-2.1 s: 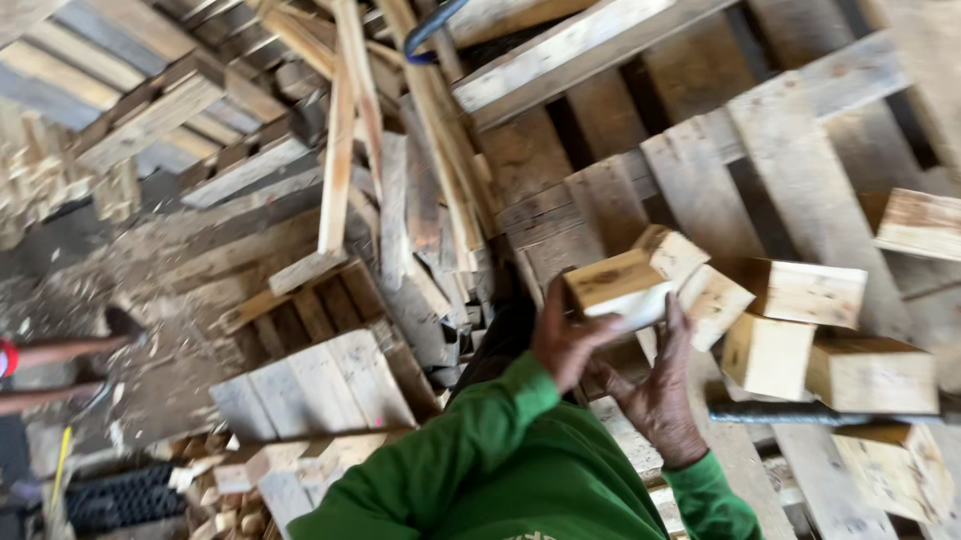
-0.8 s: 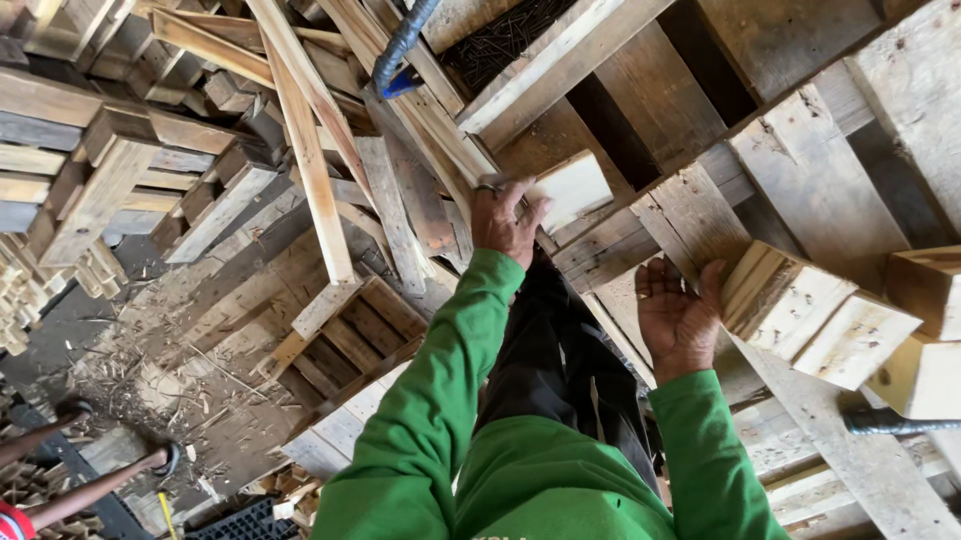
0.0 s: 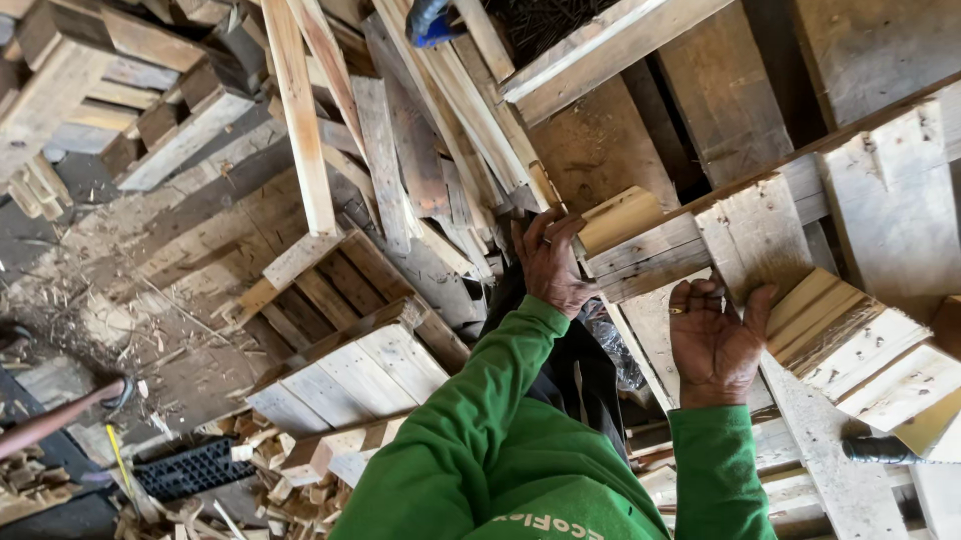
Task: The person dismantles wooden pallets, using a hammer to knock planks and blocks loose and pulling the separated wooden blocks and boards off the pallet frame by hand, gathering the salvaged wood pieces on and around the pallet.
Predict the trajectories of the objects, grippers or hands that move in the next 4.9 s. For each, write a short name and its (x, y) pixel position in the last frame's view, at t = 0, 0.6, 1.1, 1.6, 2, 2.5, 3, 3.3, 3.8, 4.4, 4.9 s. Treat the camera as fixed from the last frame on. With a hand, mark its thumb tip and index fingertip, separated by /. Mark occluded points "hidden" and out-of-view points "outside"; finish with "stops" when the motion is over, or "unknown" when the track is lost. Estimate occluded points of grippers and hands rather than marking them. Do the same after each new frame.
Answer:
claw hammer with dark wrapped handle: (886, 449) (886, 449) (886, 449) (886, 449) (886, 449) (886, 449) (886, 449) (886, 449) (886, 449) outside (869, 399)
slatted wooden pallet deck: (878, 255) (889, 253) (904, 250) (906, 258) (913, 254) (917, 291) stops
left hand: (605, 283)/(583, 223) (611, 290)/(589, 230) (616, 294)/(596, 231) (613, 292)/(596, 234) (611, 288)/(598, 234) (600, 274)/(576, 225) (604, 261)/(590, 235) (606, 255)/(574, 208) (858, 399)/(918, 298) (888, 410)/(930, 308) (783, 312)/(777, 282)
right hand: (776, 287)/(728, 279) (786, 281)/(740, 271) (786, 283)/(742, 273) (785, 285)/(740, 275) (785, 286)/(742, 276) (716, 279)/(702, 267) (677, 269)/(680, 251) (667, 286)/(668, 265) (921, 482)/(913, 463) outside (790, 460)/(795, 437)

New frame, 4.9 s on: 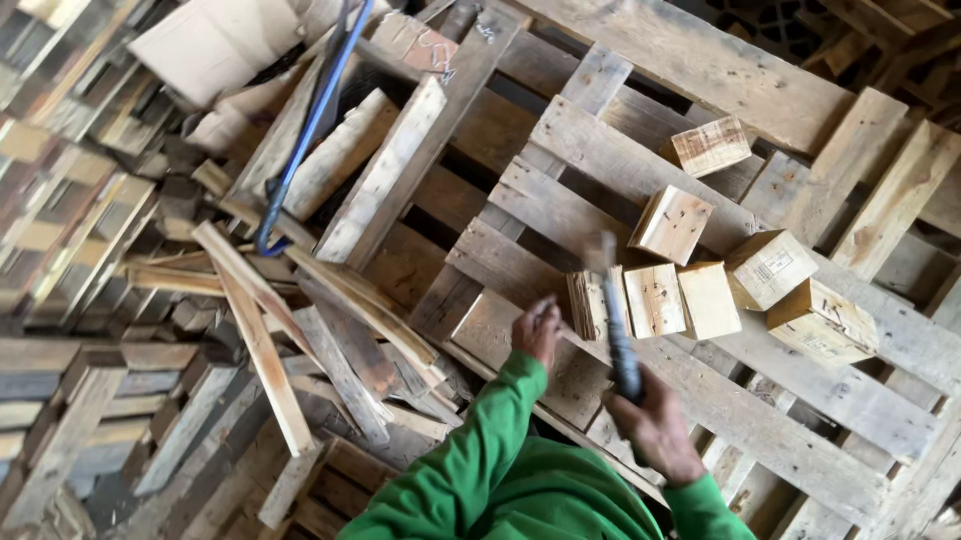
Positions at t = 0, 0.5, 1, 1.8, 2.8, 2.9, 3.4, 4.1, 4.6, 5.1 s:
claw hammer with dark wrapped handle: (617, 322) (751, 348) (611, 234) (607, 238) (605, 237) (608, 238) (571, 201) stops
handful of nails: hidden hidden hidden hidden (348, 140) (353, 139) (361, 168) (352, 155) (361, 140) (367, 140)
left hand: (561, 303)/(559, 289) (663, 356)/(648, 331) (402, 183)/(396, 173) (391, 149)/(376, 132) (342, 132)/(348, 123) (341, 129)/(355, 123) (349, 148)/(360, 153) (335, 141)/(352, 150) (320, 132)/(352, 122) (345, 126)/(356, 113)
right hand: (614, 398)/(616, 381) (714, 390)/(723, 401) (574, 270)/(591, 285) (559, 286)/(589, 285) (555, 293)/(579, 292) (559, 294)/(586, 292) (422, 182)/(419, 177) (387, 137)/(393, 140) (360, 129)/(363, 132) (365, 136)/(365, 131)

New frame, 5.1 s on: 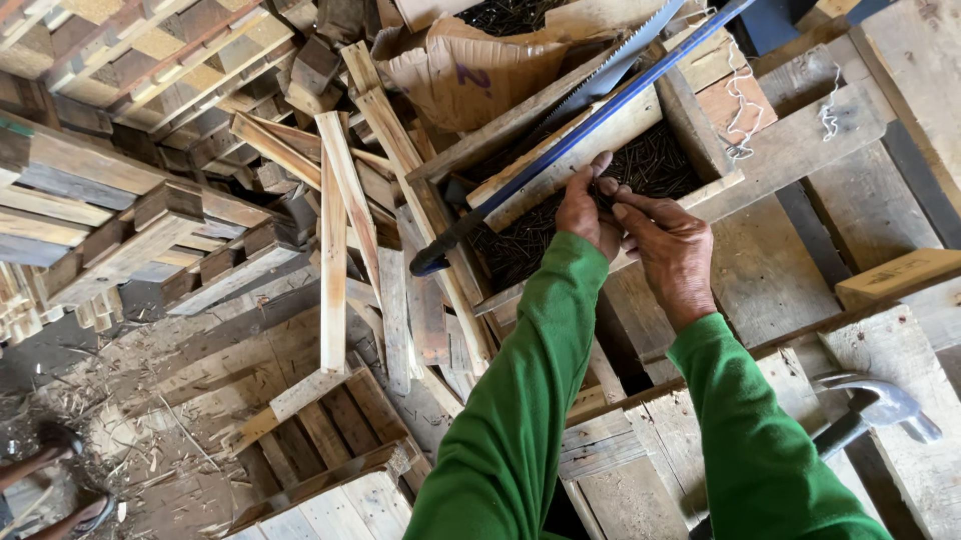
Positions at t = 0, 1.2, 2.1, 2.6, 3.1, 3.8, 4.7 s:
claw hammer with dark wrapped handle: (848, 424) (848, 424) (848, 424) (772, 463) (819, 508) (743, 483) (802, 474)
handful of nails: (610, 202) (666, 459) outside (756, 442) (771, 364) (789, 273) hidden
slatted wooden pallet deck: (856, 457) (856, 457) (856, 457) (856, 457) (856, 457) (856, 457) (812, 527)
left hand: (587, 161)/(611, 151) (668, 418)/(702, 435) outside (784, 427)/(775, 437) (915, 270)/(896, 266) (805, 239)/(805, 250) (800, 313)/(848, 297)
right hand: (619, 210)/(618, 198) outside outside (725, 498)/(757, 503) outside (757, 514)/(777, 521) outside/(948, 294)

